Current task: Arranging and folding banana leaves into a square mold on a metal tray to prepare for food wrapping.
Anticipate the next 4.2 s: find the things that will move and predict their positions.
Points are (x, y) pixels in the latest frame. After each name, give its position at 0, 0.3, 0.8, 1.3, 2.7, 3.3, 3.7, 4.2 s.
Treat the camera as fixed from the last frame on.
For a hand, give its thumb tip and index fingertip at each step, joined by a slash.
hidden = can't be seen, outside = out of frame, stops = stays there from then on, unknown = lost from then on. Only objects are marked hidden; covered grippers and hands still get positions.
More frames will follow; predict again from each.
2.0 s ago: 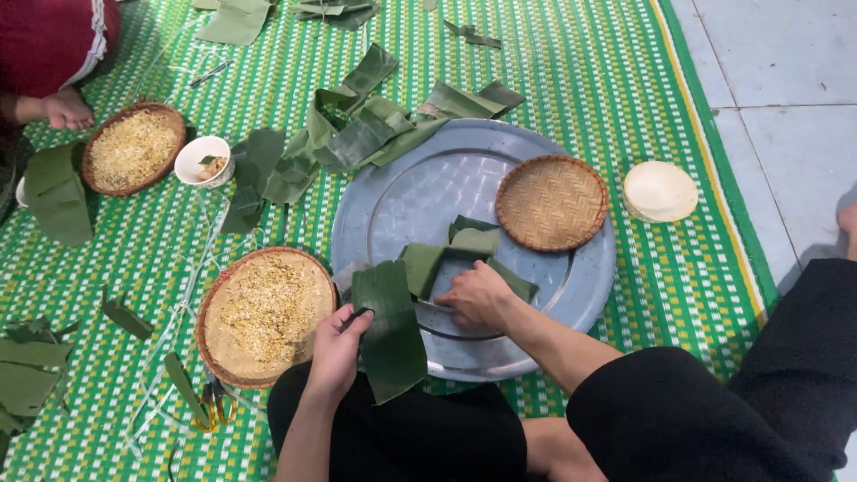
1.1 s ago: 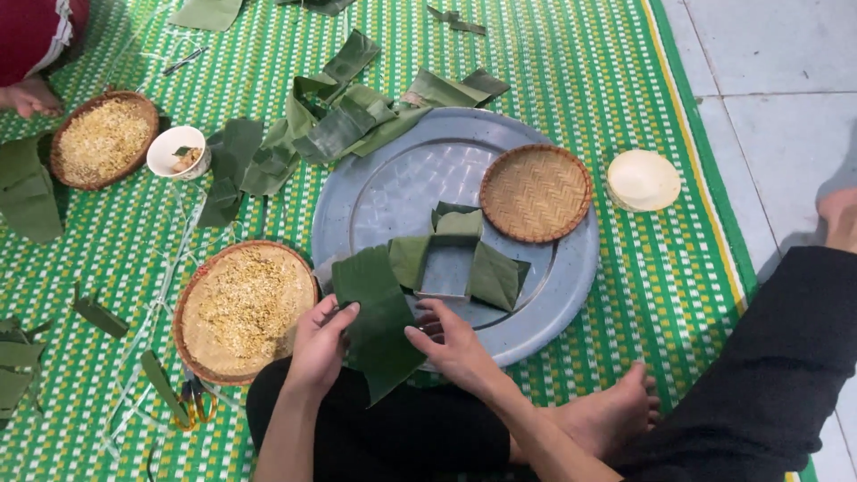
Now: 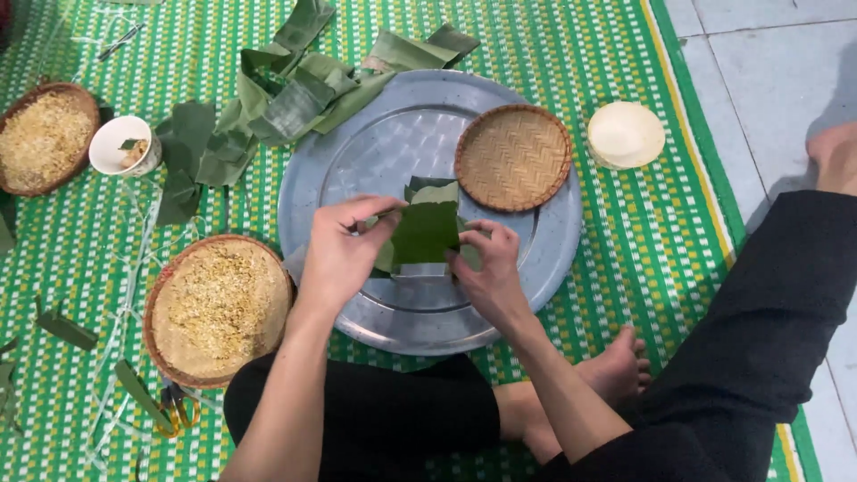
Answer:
banana leaf strip: (426, 233) (419, 245) (417, 242) (417, 240) (424, 247) (430, 243) (424, 266) (424, 267)
leaf-lined square metal mold: (426, 258) (425, 247) (424, 243) (424, 239) (415, 233) stops
left hand: (397, 221)/(408, 206) (390, 233)/(399, 218) (390, 225)/(403, 213) (387, 213)/(411, 204) (401, 255)/(424, 233) (414, 249)/(414, 263) (430, 259)/(418, 269) (410, 250)/(408, 260)
right hand: (446, 256)/(454, 248) (439, 255)/(448, 249) (444, 264)/(448, 255) (438, 294)/(420, 275) (432, 275)/(414, 268) (437, 267)/(418, 265) (435, 268)/(420, 269) (422, 264)/(438, 270)

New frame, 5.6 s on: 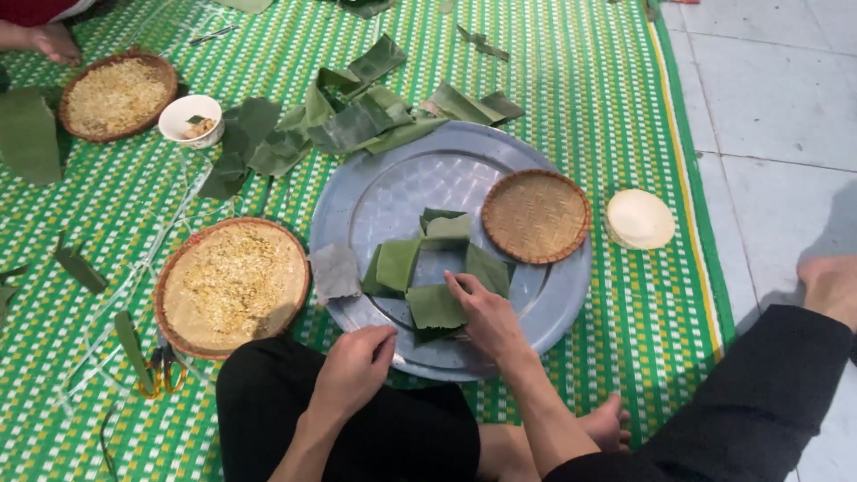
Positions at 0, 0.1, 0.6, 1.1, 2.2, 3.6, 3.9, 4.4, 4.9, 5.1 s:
banana leaf strip: (434, 307) (429, 305) (422, 311) (423, 309) (424, 307) (398, 311) (406, 291) stops
leaf-lined square metal mold: (441, 264) (438, 262) (436, 268) (439, 267) (444, 265) (440, 272) (430, 278) (426, 265) (424, 276) (430, 270)
left hand: (391, 347)/(396, 337) (391, 344)/(395, 338) (391, 344)/(395, 336) (390, 345)/(393, 341) (391, 350)/(391, 347) (396, 349)/(399, 346) (393, 336)/(393, 329) (413, 226)/(416, 216) (428, 237)/(429, 235) (432, 238)/(435, 232)
right hand: (476, 311)/(447, 273) (475, 312)/(443, 277) (464, 312)/(437, 284) (465, 307)/(451, 289) (461, 311)/(447, 283) (407, 295)/(424, 305) (426, 269)/(427, 276) (414, 279)/(419, 257) (428, 268)/(435, 261) (423, 276)/(440, 257)

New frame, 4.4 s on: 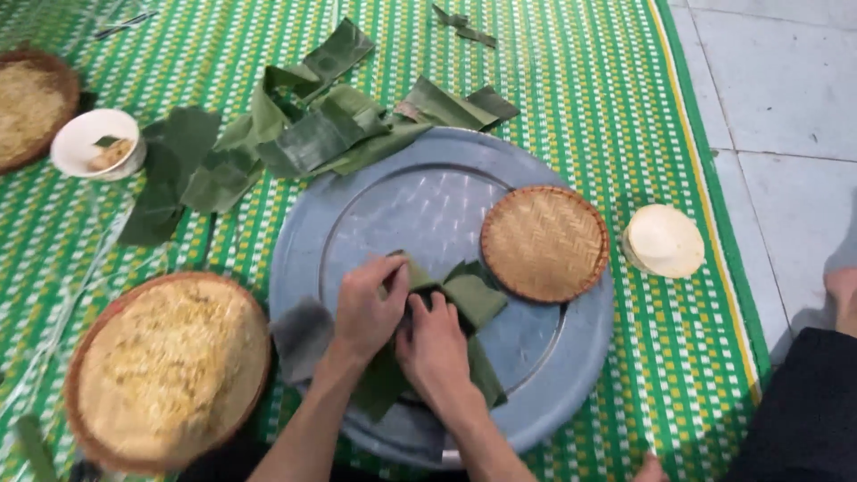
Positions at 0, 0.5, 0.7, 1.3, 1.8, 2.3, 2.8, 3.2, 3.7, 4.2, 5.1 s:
leaf-lined square metal mold: (420, 319) (417, 332) (425, 324) (437, 330) (441, 330) (440, 328) (439, 322) (445, 324) (456, 324) (449, 324) (447, 326)
left hand: (404, 276)/(407, 262) (421, 281)/(422, 277) (427, 283)/(430, 274) (408, 261)/(406, 261) (393, 249)/(398, 259) (403, 249)/(404, 272) (400, 250)/(398, 272) (387, 253)/(382, 271) (477, 313)/(467, 315) (475, 307)/(461, 312) (439, 266)/(431, 261)
right hand: (404, 331)/(409, 301) (423, 323)/(430, 308) (418, 334)/(436, 302) (470, 315)/(473, 291) (419, 328)/(407, 325) (413, 339)/(412, 312) (415, 336)/(417, 289) (422, 332)/(441, 310) (506, 288)/(495, 274) (491, 304)/(485, 284) (509, 303)/(504, 300)

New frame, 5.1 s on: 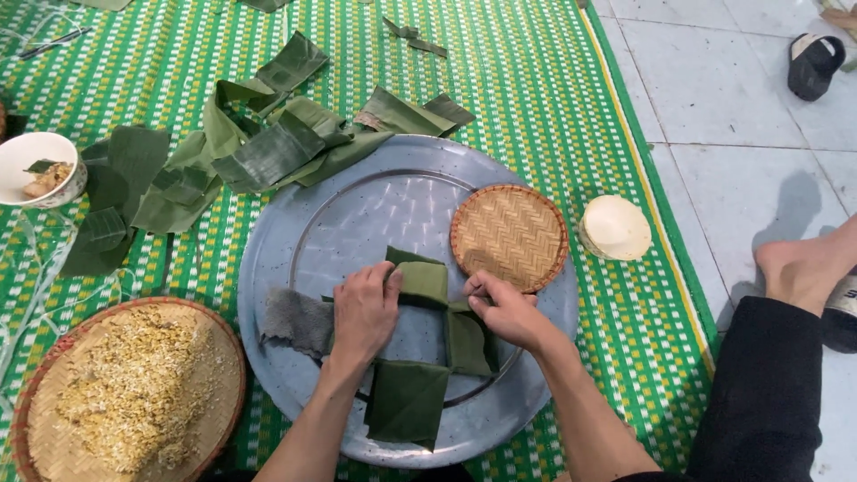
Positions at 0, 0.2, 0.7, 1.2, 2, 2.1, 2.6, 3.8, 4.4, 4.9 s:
leaf-lined square metal mold: (416, 331) (414, 329) (416, 330) (413, 334) (418, 323) (420, 322) (414, 326) (404, 313) (408, 311) (408, 302)
small empty woven basket: (509, 240) (509, 240) (509, 240) (509, 240) (509, 240) (509, 240) (509, 240) (505, 208) (493, 217) (493, 217)
small gray cloth: (297, 321) (297, 321) (297, 321) (297, 321) (297, 321) (297, 321) (297, 321) (297, 321) (300, 292) (312, 301)
left hand: (403, 272)/(394, 269) (403, 271)/(393, 266) (398, 275)/(391, 266) (386, 271)/(386, 260) (381, 328)/(383, 320) (380, 318)/(387, 318) (370, 313)/(385, 316) (356, 256)/(361, 253) (294, 299)/(290, 261) (294, 301)/(299, 288)
right hand: (474, 301)/(469, 299) (484, 305)/(474, 306) (498, 315)/(490, 311) (449, 342)/(458, 300) (453, 329)/(457, 309) (452, 331)/(458, 308) (438, 345)/(448, 318) (521, 265)/(522, 264) (394, 325)/(380, 316) (395, 308)/(397, 286)

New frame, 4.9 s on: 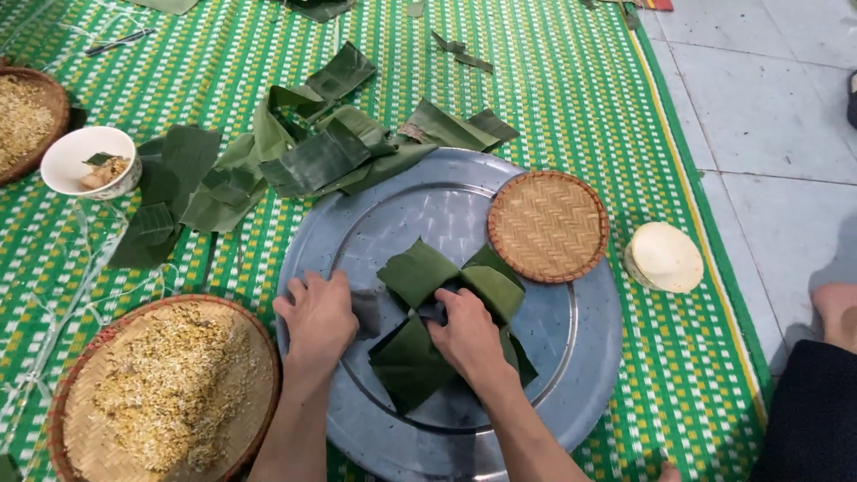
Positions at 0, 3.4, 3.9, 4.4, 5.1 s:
leaf-lined square metal mold: (449, 317) (454, 347) (454, 347) (454, 347) (443, 328)
dark rectangular banana leaf piece: (315, 159) (315, 159) (241, 140) (307, 301) (309, 302)
small gray cloth: (363, 311) (296, 284) stops
left hand: (333, 308)/(338, 295) (297, 216)/(286, 203) (212, 164)/(228, 166) (234, 320)/(249, 312) (226, 306)/(245, 297)

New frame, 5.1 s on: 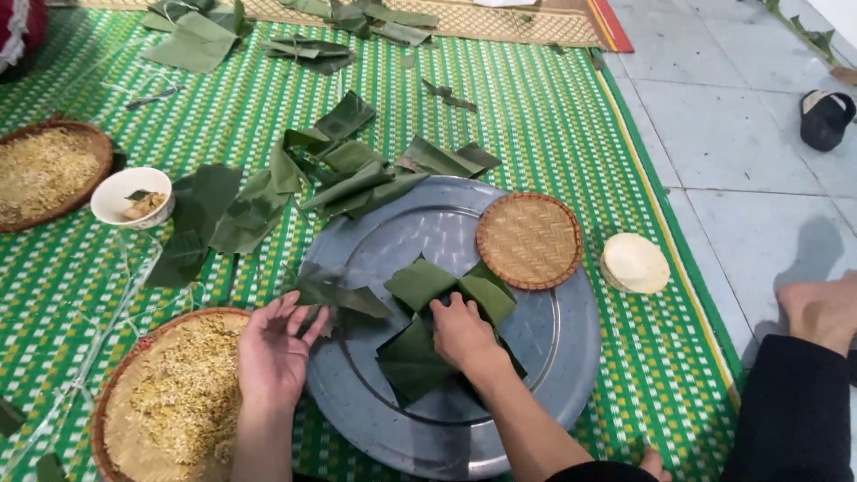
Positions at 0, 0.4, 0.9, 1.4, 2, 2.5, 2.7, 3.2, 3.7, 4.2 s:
leaf-lined square metal mold: (454, 325) (438, 303) (421, 278) stops
dark rectangular banana leaf piece: (340, 297) (328, 289) (332, 290) (395, 346) (473, 365) (458, 369) (460, 372) (461, 375) (465, 394) (444, 379)
small gray cloth: (324, 283) (324, 283) (324, 283) (324, 283) (324, 283) (327, 282) (317, 276) (406, 305) (500, 356) (529, 358)
left hand: (271, 304)/(286, 296) (264, 301)/(276, 299) (266, 296)/(280, 293) (361, 313)/(352, 310) (429, 365)/(425, 328) (331, 301)/(303, 282) (314, 298)/(294, 287) (405, 316)/(381, 286) (494, 345)/(481, 366) (511, 379)/(518, 372)
right hand: (444, 334)/(438, 312) (436, 323)/(414, 298) (415, 277)/(401, 276) (497, 374)/(494, 361) (495, 378)/(497, 364) (485, 376)/(493, 347) (488, 377)/(496, 345) (490, 380)/(500, 348) (498, 384)/(519, 323) (535, 368)/(545, 306)

